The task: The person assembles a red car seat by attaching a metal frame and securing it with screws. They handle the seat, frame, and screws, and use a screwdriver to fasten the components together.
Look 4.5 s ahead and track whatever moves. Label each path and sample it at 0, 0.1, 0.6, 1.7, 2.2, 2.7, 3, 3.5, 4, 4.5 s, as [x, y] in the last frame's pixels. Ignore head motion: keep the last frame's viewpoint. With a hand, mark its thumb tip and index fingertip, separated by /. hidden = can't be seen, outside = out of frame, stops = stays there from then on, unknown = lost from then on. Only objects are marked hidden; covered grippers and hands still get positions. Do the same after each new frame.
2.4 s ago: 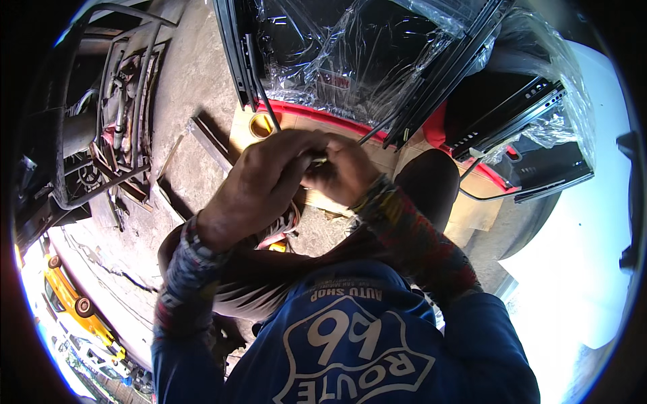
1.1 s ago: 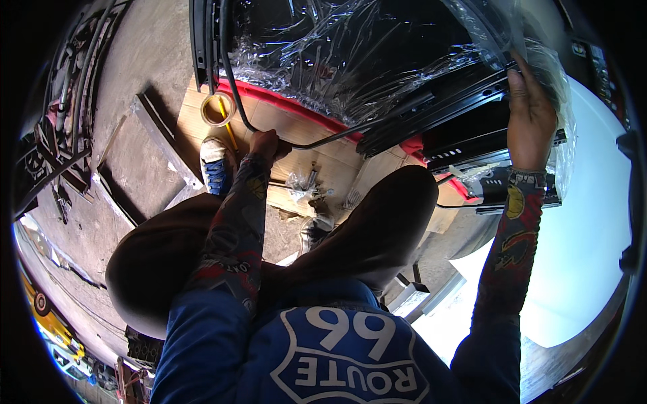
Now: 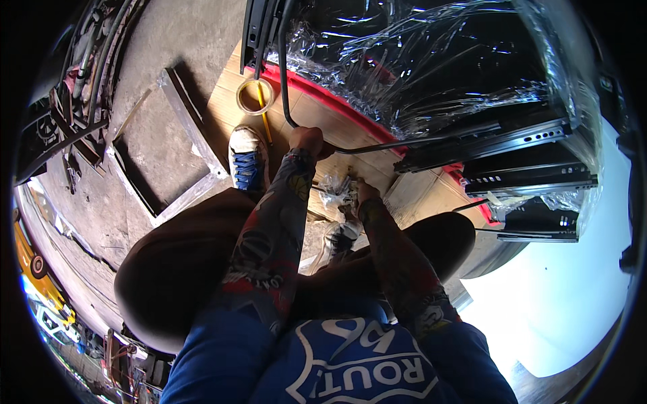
plastic-wrapped red car seat with black rails: [404, 66] [406, 67] [408, 55] [395, 17] [403, 44] [411, 47] [405, 49] [411, 38] [403, 36] [398, 37]
left hand: [317, 130]/[322, 132] [316, 131]/[322, 134] [327, 142]/[324, 142] [336, 140]/[333, 139] [335, 147]/[330, 147] [319, 130]/[321, 141] [325, 143]/[324, 145] [332, 132]/[326, 139] [247, 65]/[263, 66] [225, 68]/[255, 60]
right hand: [359, 176]/[355, 187] [357, 175]/[353, 184] [394, 180]/[384, 181] unknown

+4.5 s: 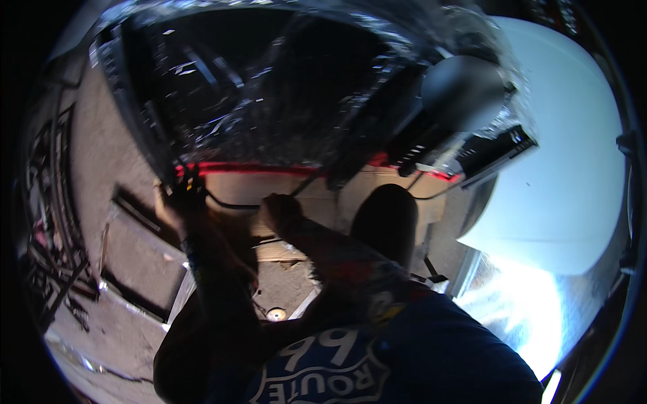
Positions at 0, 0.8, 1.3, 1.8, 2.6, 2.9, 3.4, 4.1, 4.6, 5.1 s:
plastic-wrapped red car seat with black rails: [263, 91] [282, 115] stops
handful of brass bolts and nuts: hidden hidden [299, 196] [294, 184] [303, 181] [308, 185] [297, 195] [281, 209] [280, 244] [308, 206]
single brass bolt: hidden hidden hidden hidden hidden hidden hidden [201, 241] [169, 270] [137, 300]
left hand: [155, 186]/[174, 167] [203, 213]/[210, 205] [269, 235]/[266, 237] [264, 218]/[259, 209] [312, 237]/[308, 227] [299, 229]/[295, 221] [172, 237]/[170, 224] [219, 237]/[219, 227] [247, 237]/[250, 226] [123, 310]/[123, 291]
right hand: [266, 209]/[269, 211] [287, 204]/[281, 212] [290, 181]/[279, 188] [281, 171]/[285, 183] [293, 173]/[281, 180] [301, 175]/[288, 183] [255, 154]/[254, 151] [269, 194]/[256, 209] [277, 235]/[252, 243] [316, 183]/[286, 202]

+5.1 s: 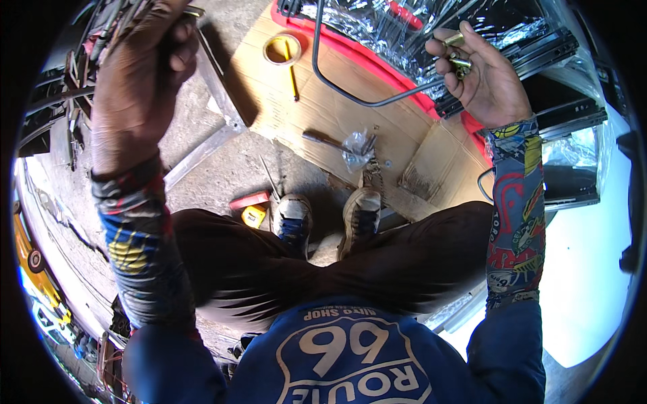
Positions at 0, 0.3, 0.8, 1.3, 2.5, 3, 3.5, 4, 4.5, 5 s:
handful of brass bolts and nuts: [458, 59] [446, 43] [445, 52] [424, 42] [421, 65] [491, 57] [441, 73] [420, 106] [418, 98] [415, 83]
single brass bolt: [192, 11] [189, 9] [186, 5] hidden [219, 71] [201, 76] [196, 84] [191, 92] [188, 99] [197, 93]
left hand: outside [206, 18]/[220, 11] [184, 6]/[208, 3] [142, 39]/[156, 28] [208, 61]/[218, 64] [195, 69]/[213, 69] [227, 75]/[237, 72] [219, 62]/[231, 60] [187, 84]/[190, 86] [188, 94]/[192, 86]
right hand: [477, 42]/[444, 39] [461, 29]/[426, 21] [445, 40]/[431, 33] [450, 41]/[412, 21] [419, 42]/[395, 45] [495, 46]/[481, 27] [451, 47]/[431, 40] [405, 92]/[393, 94] [382, 133]/[382, 124] [385, 134]/[385, 125]

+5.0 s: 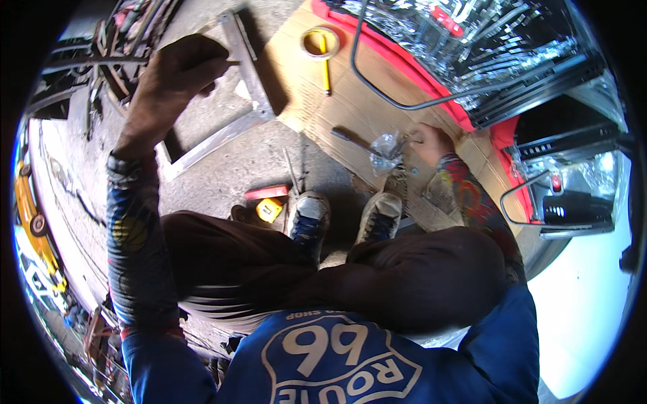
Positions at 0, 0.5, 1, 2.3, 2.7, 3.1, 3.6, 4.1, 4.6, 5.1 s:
handful of brass bolts and nuts: [470, 74] [477, 37] hidden [385, 83] [385, 85] [375, 92] [379, 102] [386, 96] [394, 89] [402, 82]
single brass bolt: [233, 64] hidden hidden [352, 87] [356, 63] [354, 71] [351, 81] [348, 90] [357, 75] [360, 76]
left hand: [222, 63]/[227, 57] [271, 14]/[283, 14] [357, 140]/[351, 96] [333, 79]/[349, 73] [336, 78]/[357, 55] [348, 115]/[357, 92] [353, 112]/[347, 93] [337, 91]/[347, 75] [341, 86]/[342, 76] [346, 84]/[351, 84]
right hand: [413, 141]/[414, 132] [493, 22]/[434, 2] [414, 99]/[369, 84] [419, 70]/[367, 72] [413, 66]/[366, 78] [395, 75]/[362, 74] [402, 83]/[362, 81] [367, 89]/[350, 100] [371, 76]/[365, 79] [362, 83]/[374, 79]

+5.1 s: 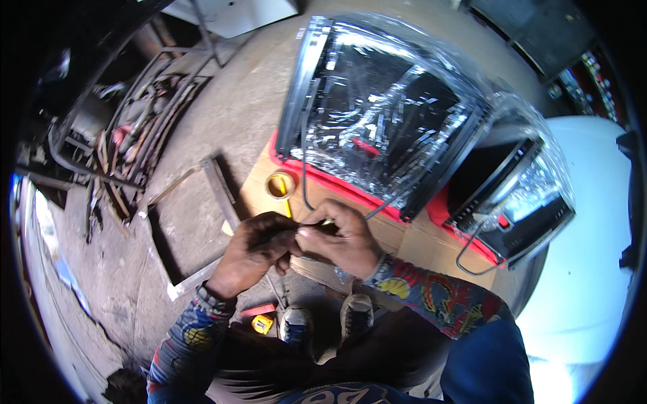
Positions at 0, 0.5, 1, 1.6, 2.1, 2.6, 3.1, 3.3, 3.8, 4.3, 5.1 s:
handful of brass bolts and nuts: [326, 223] [328, 220] hidden hidden [308, 253] [303, 250] [298, 248] [303, 246] hidden hidden hidden
single brass bolt: [302, 225] [303, 226] hidden hidden [285, 254] [282, 252] [279, 249] [282, 247] [286, 257] hidden hidden
left hand: [293, 235]/[298, 231] [296, 234]/[299, 232] [290, 241]/[289, 237] [283, 243]/[280, 240] [275, 250]/[277, 252] [268, 259]/[273, 251] [266, 251]/[276, 242] [269, 248]/[275, 238] [272, 254]/[277, 250] [278, 252]/[274, 244] [279, 246]/[281, 242]
right hand: [303, 231]/[309, 226] [309, 230]/[308, 222] [300, 236]/[302, 241] [290, 237]/[291, 245] [285, 261]/[296, 250] [281, 258]/[283, 266] [273, 267]/[291, 251] [280, 263]/[300, 245] [284, 270]/[300, 251] [280, 241]/[295, 261] [292, 245]/[298, 252]

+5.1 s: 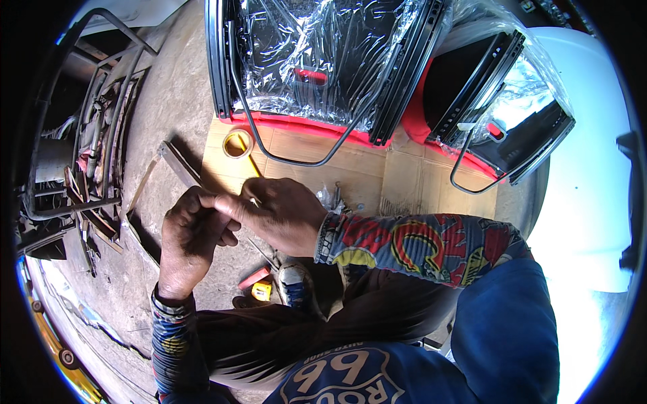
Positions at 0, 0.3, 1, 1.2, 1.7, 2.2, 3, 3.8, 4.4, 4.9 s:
handful of brass bolts and nuts: hidden hidden [261, 197] [262, 196] [259, 212] [261, 213] [267, 184] hidden hidden hidden
left hand: [225, 211]/[225, 207] [228, 217]/[226, 212] [195, 190]/[199, 183] [212, 194]/[218, 195] [219, 203]/[227, 185] [246, 217]/[238, 203] [232, 194]/[230, 181] [217, 187]/[225, 186] [233, 201]/[230, 191] [229, 196]/[224, 191]
right hand: [229, 207]/[247, 211] [225, 205]/[252, 215] [253, 178]/[234, 192] [256, 175]/[232, 189] [251, 202]/[235, 210] [252, 198]/[232, 204] [243, 173]/[231, 179] [237, 180]/[232, 175] [236, 177]/[244, 200] [243, 186]/[241, 183]

